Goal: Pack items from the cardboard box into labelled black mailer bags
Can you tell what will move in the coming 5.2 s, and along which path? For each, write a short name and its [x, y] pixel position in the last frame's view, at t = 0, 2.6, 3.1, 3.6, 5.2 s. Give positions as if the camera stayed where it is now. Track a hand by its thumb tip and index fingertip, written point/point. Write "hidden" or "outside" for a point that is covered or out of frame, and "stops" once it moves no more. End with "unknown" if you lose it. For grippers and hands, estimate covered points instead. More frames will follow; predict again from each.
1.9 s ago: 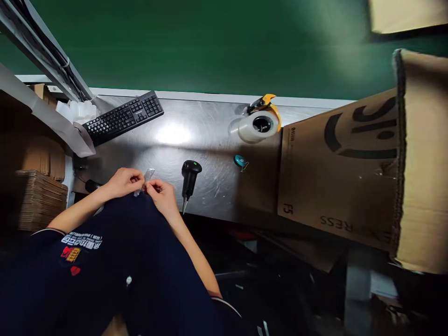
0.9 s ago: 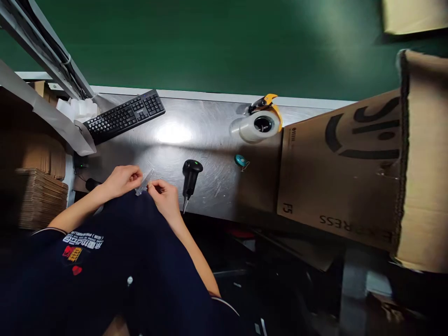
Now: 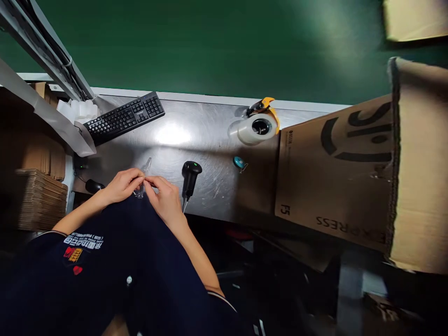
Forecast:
game case in clear plastic bag with barcode label: [143, 179] [158, 171] [158, 172] [164, 198] [197, 171]
left hand: [144, 178]/[141, 184] [145, 160]/[139, 146] [148, 164]/[145, 155] [153, 190]/[151, 153] [150, 183]/[144, 181]
right hand: [146, 182]/[141, 181] [188, 158]/[157, 150] [158, 168]/[158, 163] [199, 155]/[174, 146] [215, 176]/[213, 157]

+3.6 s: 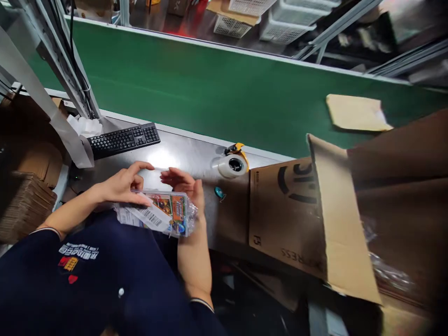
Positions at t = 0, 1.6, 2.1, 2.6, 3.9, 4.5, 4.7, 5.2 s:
game case in clear plastic bag with barcode label: [158, 213] [187, 193] [177, 189] [153, 174] [156, 179] [153, 177] [155, 176] [149, 172]
left hand: [151, 204]/[152, 172] [149, 198]/[142, 196] [151, 193]/[153, 172] [118, 179]/[119, 173] [94, 166]/[93, 158] [140, 173]/[138, 171] [143, 170]/[139, 171] [131, 164]/[124, 167]
right hand: [191, 179]/[171, 169] [202, 198]/[200, 183] unknown

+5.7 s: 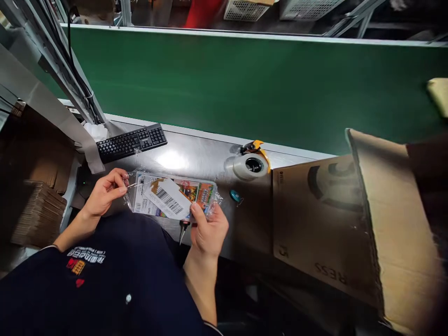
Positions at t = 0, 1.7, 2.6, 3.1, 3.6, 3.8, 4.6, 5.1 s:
game case in clear plastic bag with barcode label: [174, 197] [198, 201] [171, 189] [189, 195] [149, 182] [130, 180] [142, 199] [138, 201]
left hand: [128, 189]/[121, 191] [144, 188]/[143, 183] [147, 206]/[151, 196] [141, 181]/[138, 188] [139, 171]/[137, 179] [142, 177]/[134, 183] [131, 197]/[128, 205] [130, 195]/[126, 199]
right hand: [191, 201]/[194, 199] [219, 205]/[217, 198] [189, 193]/[183, 191] [212, 206]/[215, 196] [163, 190]/[166, 190] [153, 191]/[155, 185] [150, 206]/[152, 213] [146, 210]/[148, 219]

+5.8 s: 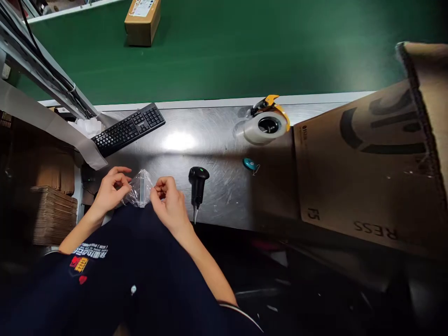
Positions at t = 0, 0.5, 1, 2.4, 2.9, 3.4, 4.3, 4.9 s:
game case in clear plastic bag with barcode label: [141, 189] [142, 188] [163, 192] [178, 172] [178, 177] [177, 172] [165, 126] [151, 132]
left hand: [131, 185]/[125, 191] [140, 195]/[146, 171] [149, 199]/[149, 185] [146, 177]/[153, 166] [146, 181]/[155, 176] [143, 182]/[151, 178] [162, 165]/[167, 157] [164, 181]/[169, 180]
right hand: [153, 189]/[157, 187] [142, 196]/[145, 194] [145, 208]/[147, 217] [192, 167]/[228, 155] [189, 167]/[218, 153] [204, 168]/[242, 150] [171, 176]/[165, 152] [171, 175]/[166, 159]

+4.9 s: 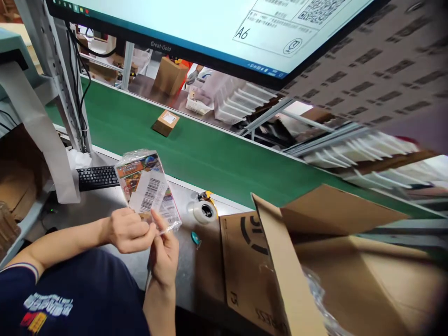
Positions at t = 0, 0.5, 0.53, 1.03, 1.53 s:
game case in clear plastic bag with barcode label: [148, 190] [159, 198] [161, 200] [158, 199] [162, 202]
left hand: [151, 232]/[153, 232] [153, 240]/[156, 238] [153, 241]/[157, 239] [160, 248]/[160, 249] [157, 255]/[161, 257]
right hand: [151, 227]/[149, 213] [153, 235]/[149, 222] [153, 236]/[152, 221] [153, 236]/[149, 222] [153, 234]/[149, 230]

